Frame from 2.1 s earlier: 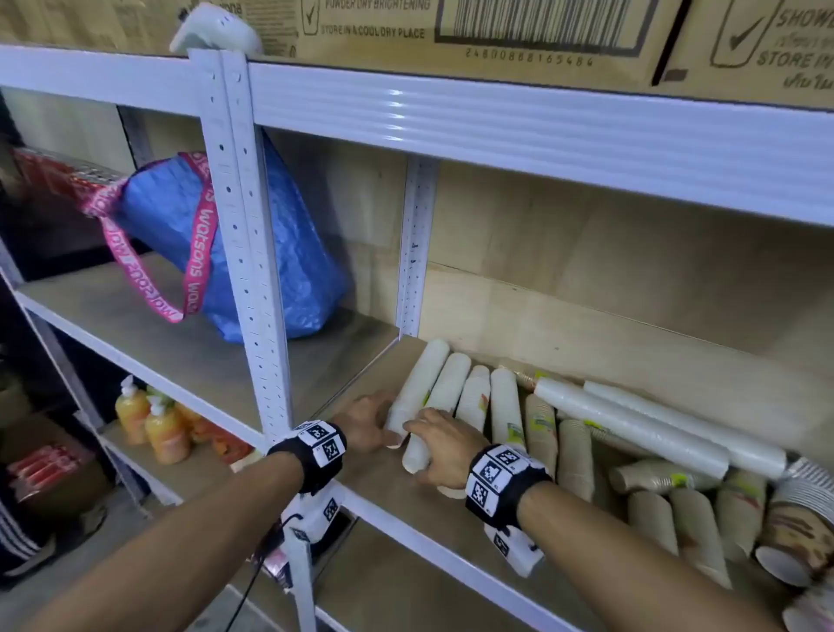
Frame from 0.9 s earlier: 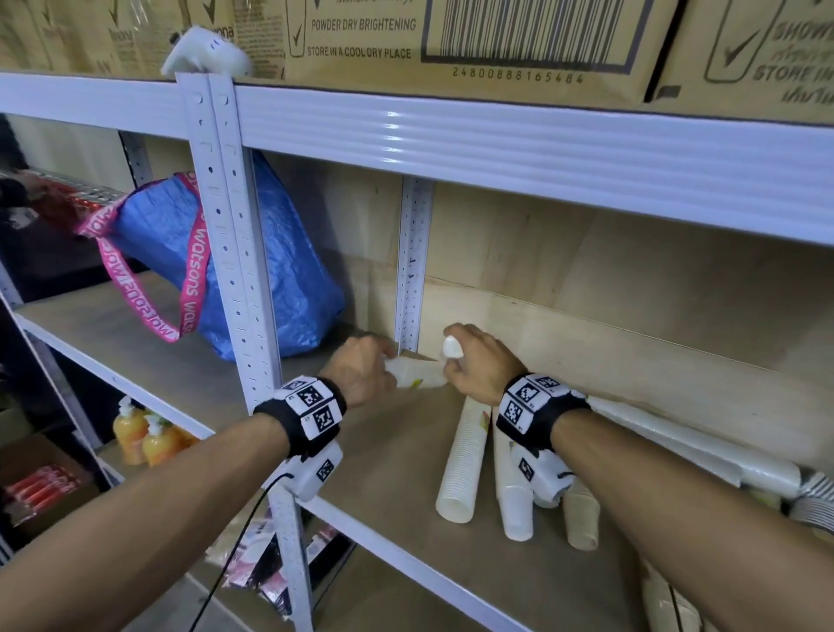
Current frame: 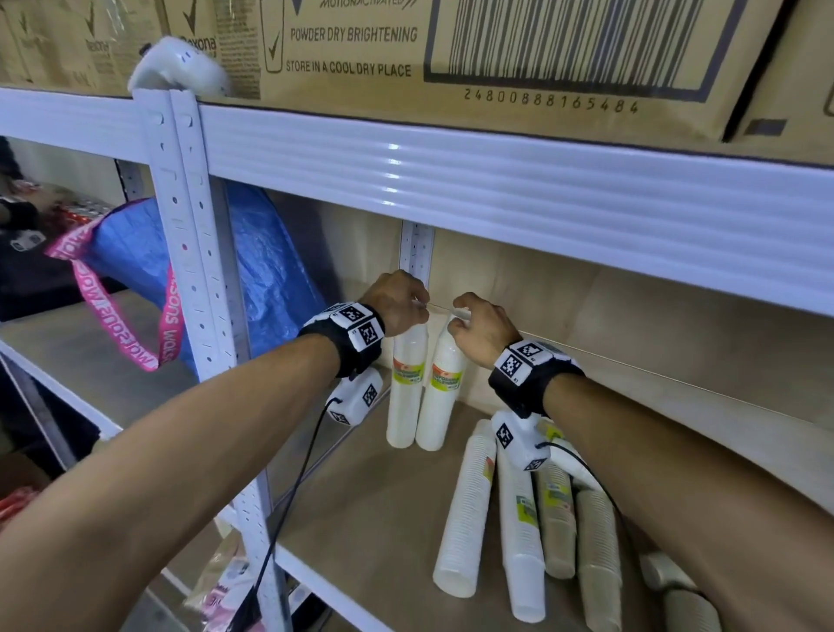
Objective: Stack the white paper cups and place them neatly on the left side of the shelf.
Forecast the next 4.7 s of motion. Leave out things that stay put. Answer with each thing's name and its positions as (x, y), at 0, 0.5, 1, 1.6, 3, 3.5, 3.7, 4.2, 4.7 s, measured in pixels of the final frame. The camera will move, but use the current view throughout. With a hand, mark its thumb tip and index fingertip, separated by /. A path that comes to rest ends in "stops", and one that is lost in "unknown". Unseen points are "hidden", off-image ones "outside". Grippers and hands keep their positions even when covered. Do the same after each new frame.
white paper cup stack: (408, 378) (408, 378) (419, 312) stops
white paper cup stack: (444, 382) (442, 379) (453, 318) stops
white paper cup stack: (467, 508) (467, 508) (467, 508) (467, 508) (486, 448) (420, 386) (401, 392) (400, 403) (399, 405)
white paper cup stack: (695, 561) (695, 561) (695, 561) (695, 561) (587, 413) (488, 399) (449, 405) (436, 414) (436, 412)
left hand: (427, 311)/(426, 300) (431, 313)/(433, 303) (481, 298)/(483, 263) (522, 448)/(521, 402) (491, 472)/(481, 419) (427, 417)/(415, 350) (407, 420)/(396, 356) (406, 430)/(399, 372) (425, 359)/(407, 328)
right hand: (455, 319)/(455, 304) (445, 324)/(449, 300) (491, 339)/(497, 305) (567, 448)/(574, 404) (562, 420)/(564, 380) (468, 347)/(493, 324) (443, 365)/(467, 344) (431, 388)/(451, 364) (425, 362)/(450, 346)

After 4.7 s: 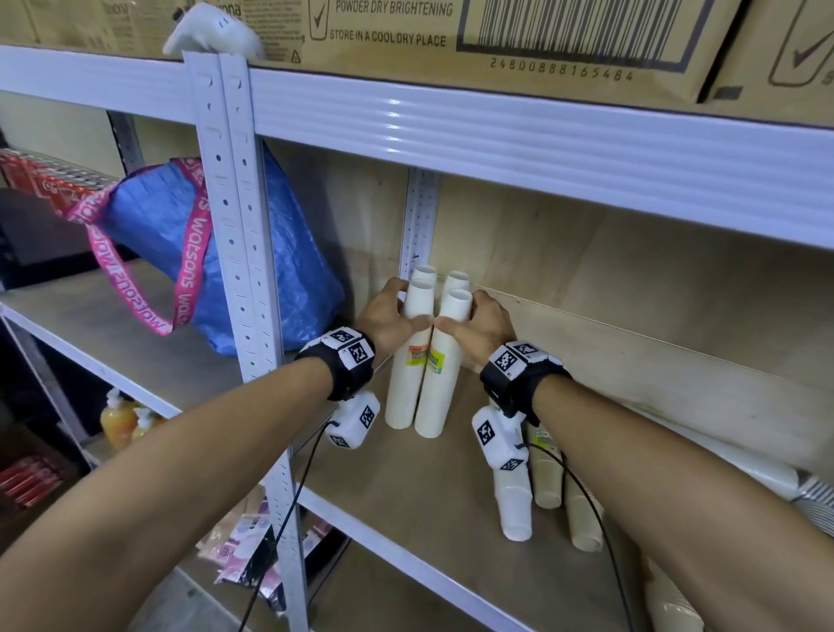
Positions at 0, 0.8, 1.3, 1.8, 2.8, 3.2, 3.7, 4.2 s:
white paper cup stack: (512, 482) (512, 482) (512, 482) (512, 482) (518, 456) (520, 456) (531, 461) (565, 417)
white paper cup stack: (723, 452) (723, 452) (723, 452) (723, 452) (662, 425) (660, 423) (666, 419) (674, 374)
left hand: (432, 317)/(415, 290) (427, 314)/(421, 295) (458, 281)/(437, 235) (554, 324)/(542, 266) (495, 472)/(527, 437) (503, 476)/(532, 453) (508, 477)/(536, 456) (553, 431)/(544, 399)
right hand: (433, 319)/(455, 306) (445, 319)/(456, 291) (470, 306)/(491, 279) (564, 340)/(585, 311) (634, 443)/(640, 407) (634, 437)/(637, 407) (646, 434)/(654, 408) (629, 387)/(646, 351)

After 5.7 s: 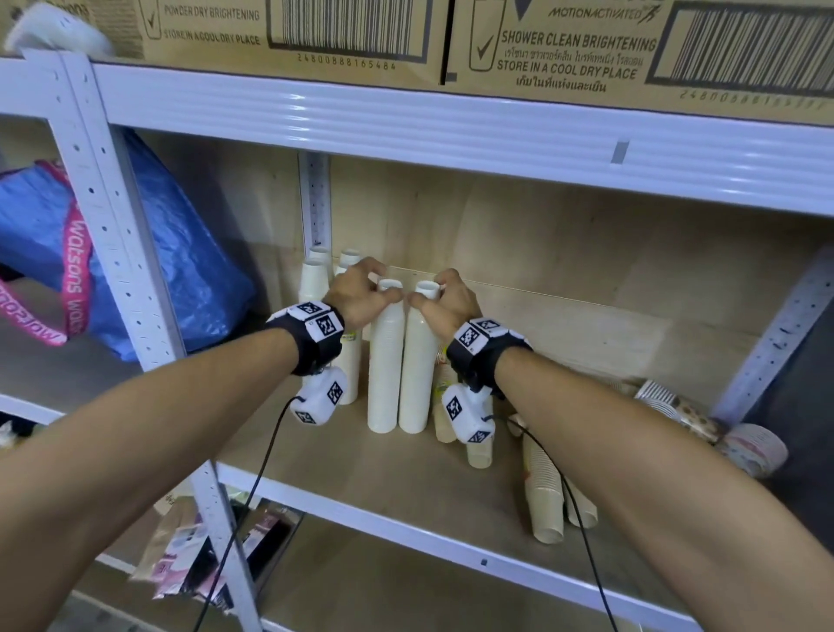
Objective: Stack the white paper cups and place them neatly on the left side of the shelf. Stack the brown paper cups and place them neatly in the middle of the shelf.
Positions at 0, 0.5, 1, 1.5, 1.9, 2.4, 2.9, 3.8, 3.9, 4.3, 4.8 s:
white paper cup stack: (386, 357) (385, 355) (383, 355) (383, 355) (383, 356) (383, 358) (340, 359) (297, 353) (296, 353) (295, 357) hidden
white paper cup stack: (418, 358) (416, 358) (415, 357) (414, 356) (416, 357) (413, 356) (372, 355) (323, 348) (322, 348) (329, 323) (329, 323)
left hand: (401, 291)/(388, 274) (404, 293)/(396, 284) (399, 293)/(398, 280) (398, 290)/(402, 276) (401, 291)/(401, 280) (400, 296)/(399, 285) (356, 293)/(359, 285) (305, 286)/(312, 274) (306, 278)/(316, 265) (380, 259)/(381, 245) (453, 348)/(457, 321)
right hand: (410, 293)/(432, 282) (414, 296)/(414, 275) (412, 288)/(418, 284) (407, 289)/(422, 288) (409, 289)/(424, 292) (413, 290)/(427, 290) (373, 286)/(383, 287) (323, 280)/(330, 273) (327, 274)/(333, 269) (384, 268)/(393, 264) (465, 353)/(481, 345)

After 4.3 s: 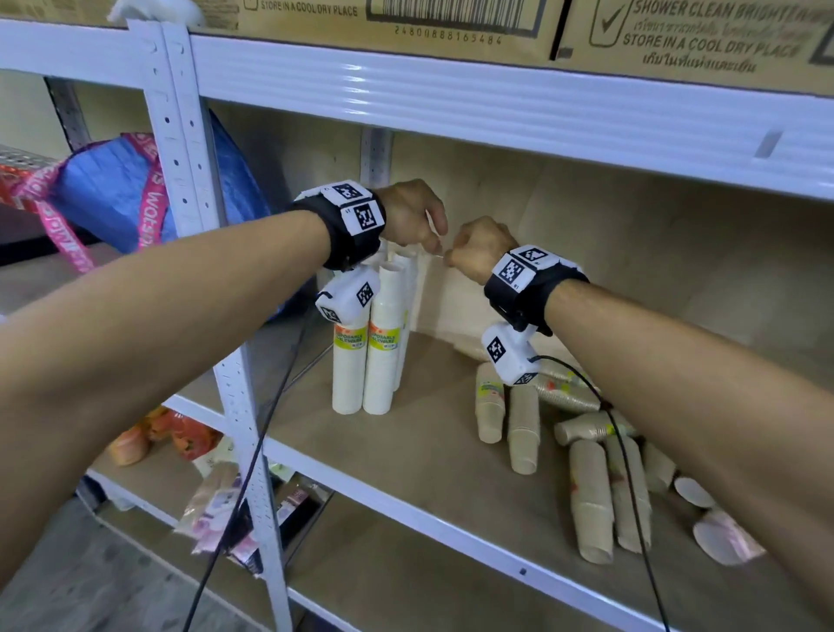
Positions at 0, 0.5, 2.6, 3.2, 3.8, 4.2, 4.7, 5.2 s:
brown paper cup stack: (490, 401) (490, 401) (482, 377) (486, 378) (469, 345) (461, 347) (461, 346) (462, 334)
brown paper cup stack: (524, 426) (524, 426) (525, 383) (521, 379) (499, 350) (488, 345) (488, 344) (490, 332)
left hand: (444, 249)/(444, 235) (507, 347)/(512, 320) (498, 349)/(499, 343) (499, 345)/(500, 335) (477, 309)/(483, 304) (469, 313)/(467, 310) (469, 309)/(472, 298) (532, 332)/(545, 317)
right hand: (445, 258)/(453, 255) (519, 353)/(536, 347) (523, 361)/(532, 354) (520, 358)/(526, 353) (499, 326)/(505, 322) (480, 329)/(485, 328) (481, 324)/(492, 313) (558, 363)/(564, 350)

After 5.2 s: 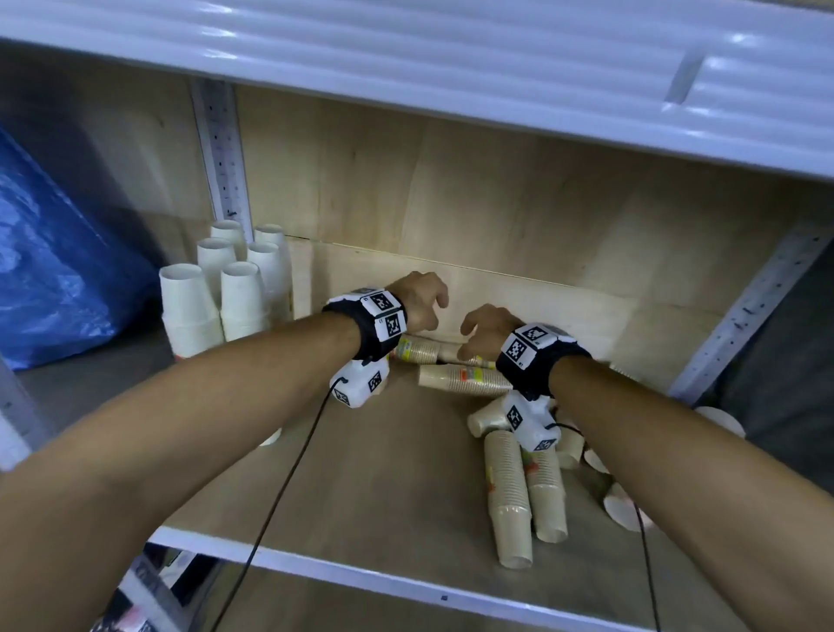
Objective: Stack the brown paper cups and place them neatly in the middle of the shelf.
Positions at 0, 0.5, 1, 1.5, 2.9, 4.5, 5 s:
brown paper cup stack: (464, 379) (464, 379) (469, 375) (460, 361) (425, 399) (427, 403) (377, 401)
brown paper cup stack: (491, 417) (491, 417) (493, 410) (496, 375) (463, 408) (463, 413) (438, 419)
left hand: (432, 323)/(445, 304) (449, 372)/(458, 344) (450, 378)/(457, 360) (448, 363)/(458, 341) (447, 351)/(445, 337) (446, 353)/(444, 338) unknown
right hand: (463, 355)/(469, 337) (505, 416)/(492, 387) (502, 416)/(486, 402) (496, 389)/(498, 369) (461, 355)/(474, 354) (461, 358)/(470, 347) (431, 352)/(438, 347)

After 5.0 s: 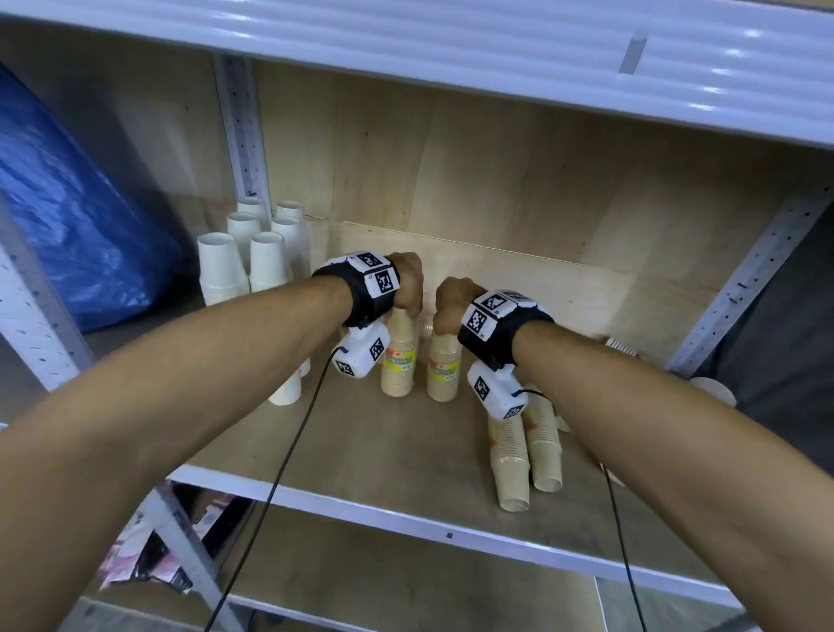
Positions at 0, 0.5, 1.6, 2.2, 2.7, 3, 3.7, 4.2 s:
brown paper cup stack: (390, 355) (342, 353) hidden (352, 327) stops
brown paper cup stack: (444, 364) (377, 352) hidden (388, 325) stops
brown paper cup stack: (509, 459) (509, 459) (509, 459) (509, 454) (508, 462) (509, 465) (484, 371) (468, 363)
brown paper cup stack: (543, 442) (543, 442) (543, 442) (545, 439) (541, 431) (538, 430) (527, 391) (498, 377)
right hand: (439, 320)/(445, 315) (390, 308)/(396, 309) (491, 335)/(503, 320) (531, 445)/(567, 437) (546, 465)/(565, 434) (543, 467)/(565, 431) (547, 391)/(560, 374) (502, 355)/(508, 333)

